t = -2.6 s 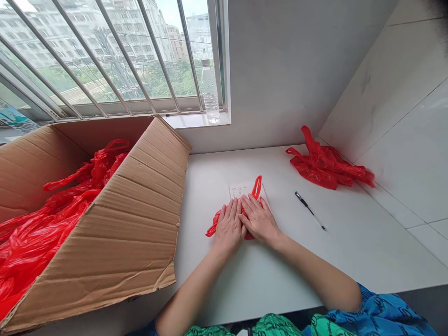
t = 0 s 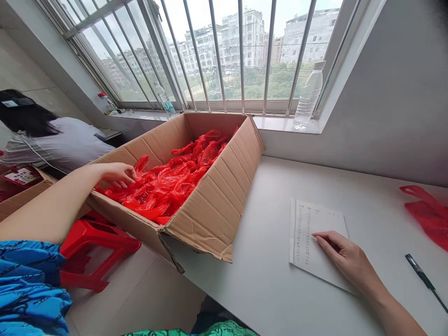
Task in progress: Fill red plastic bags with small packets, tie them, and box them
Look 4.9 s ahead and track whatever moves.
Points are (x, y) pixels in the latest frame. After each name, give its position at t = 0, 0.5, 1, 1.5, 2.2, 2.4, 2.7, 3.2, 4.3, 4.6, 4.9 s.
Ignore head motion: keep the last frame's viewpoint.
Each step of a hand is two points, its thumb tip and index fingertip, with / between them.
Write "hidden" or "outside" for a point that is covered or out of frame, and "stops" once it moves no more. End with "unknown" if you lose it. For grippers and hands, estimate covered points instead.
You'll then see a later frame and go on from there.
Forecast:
red plastic bag: outside outside outside outside outside outside (423, 181) (335, 222) (340, 220) (339, 227) (337, 228)
left hand: (143, 174)/(134, 180) (151, 169)/(142, 171) unknown
right hand: (320, 239)/(314, 238) (319, 238)/(314, 239) (319, 234)/(313, 235) (322, 228)/(317, 228) outside outside outside/(447, 189) (345, 231)/(347, 232) (362, 231)/(353, 229) (370, 232)/(365, 231) (332, 232)/(330, 228)

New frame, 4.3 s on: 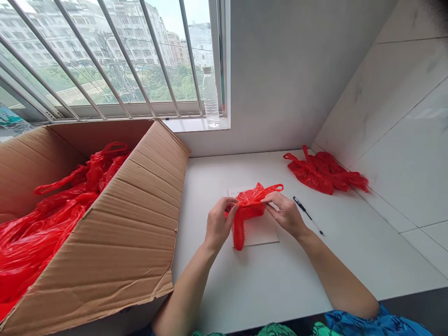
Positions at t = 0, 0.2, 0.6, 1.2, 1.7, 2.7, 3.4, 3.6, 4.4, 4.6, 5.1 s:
red plastic bag: (249, 204) (252, 209) (251, 210) (250, 214) (251, 210) (259, 211) stops
left hand: (235, 206)/(237, 205) (222, 200)/(224, 200) (245, 216)/(247, 217) (239, 212)/(242, 204) (234, 207)/(232, 196) (241, 226)/(242, 232) (227, 221)/(245, 206) (242, 223)/(237, 223) (229, 223)/(232, 216) (230, 227)/(238, 210) (234, 230)/(241, 206)
right hand: (267, 204)/(262, 205) (272, 202)/(269, 202) (252, 214)/(251, 211) (258, 209)/(259, 204) (271, 198)/(274, 194) (262, 228)/(263, 216) (251, 216)/(242, 207) unknown

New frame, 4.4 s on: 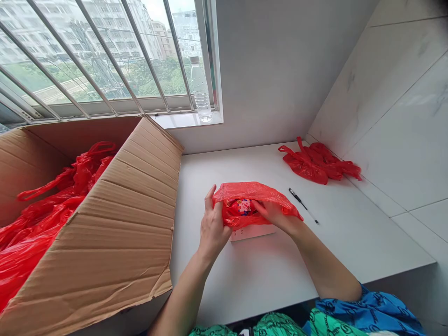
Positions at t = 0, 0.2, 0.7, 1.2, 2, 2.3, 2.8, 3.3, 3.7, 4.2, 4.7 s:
left hand: (225, 219)/(228, 212) (226, 223)/(234, 205) (231, 225)/(237, 201) (230, 223)/(236, 197) (228, 223)/(236, 198) (228, 221)/(235, 198) (228, 222)/(237, 201) (232, 219)/(237, 202) (236, 224)/(222, 199) (209, 234)/(211, 226) (218, 230)/(224, 228)

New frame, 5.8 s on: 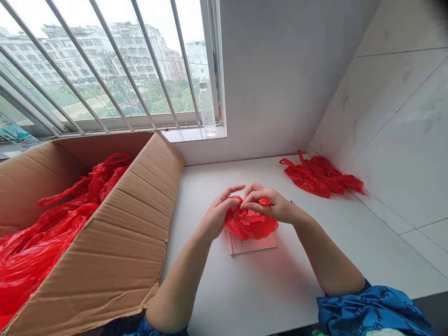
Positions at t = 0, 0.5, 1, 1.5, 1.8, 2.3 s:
red plastic bag: (250, 219) (247, 217) (242, 221) (241, 226) (241, 225) (242, 231)
left hand: (241, 199)/(245, 188) (234, 190)/(245, 189) (216, 191)/(215, 184) (238, 223)/(239, 209) (234, 219)/(235, 207) (238, 227)/(239, 220)
right hand: (247, 204)/(245, 211) (250, 197)/(259, 201) (268, 223)/(274, 224) (239, 232)/(237, 206) (236, 227)/(237, 208) (243, 229)/(243, 220)

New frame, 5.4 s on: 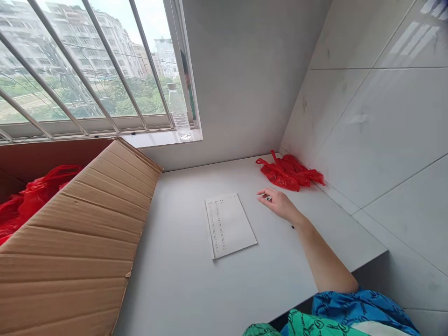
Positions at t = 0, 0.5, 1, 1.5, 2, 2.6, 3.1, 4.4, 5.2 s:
red plastic bag: (281, 176) (276, 175) (256, 182) (220, 222) (220, 227) (219, 223) (218, 224) (224, 226) (226, 226)
right hand: (259, 198)/(257, 197) (280, 183)/(283, 180) (264, 174)/(263, 172) (233, 217)/(229, 221) (228, 221)/(228, 220) (231, 219)/(230, 215) (241, 211)/(243, 216) (231, 234)/(237, 230) (226, 235)/(227, 232)

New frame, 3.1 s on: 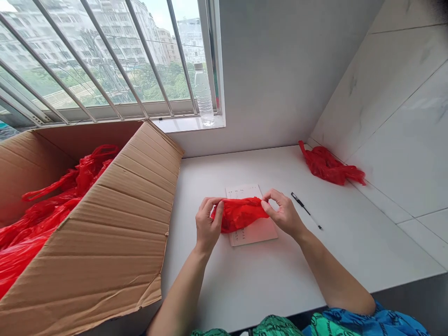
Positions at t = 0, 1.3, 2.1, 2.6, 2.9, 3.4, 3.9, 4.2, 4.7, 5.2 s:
brown and gold snack packet: hidden (245, 213) (241, 218) (243, 218) (243, 219) (244, 212) (244, 212) (246, 211) (252, 208) (255, 206)
left hand: (225, 205)/(227, 202) (248, 226)/(244, 234) (236, 234)/(232, 216) (235, 212)/(235, 222) (234, 211)/(233, 223) (238, 216)/(234, 225) (238, 215)/(236, 224) (236, 215)/(238, 219) (233, 221)/(231, 216) (233, 216)/(231, 216)
right hand: (263, 202)/(265, 207) (250, 223)/(257, 220) (244, 223)/(245, 220) (250, 207)/(245, 219) (251, 207)/(244, 217) (250, 215)/(251, 217) (249, 214)/(251, 217) (252, 212)/(252, 214) (260, 210)/(252, 210) (259, 210)/(253, 207)

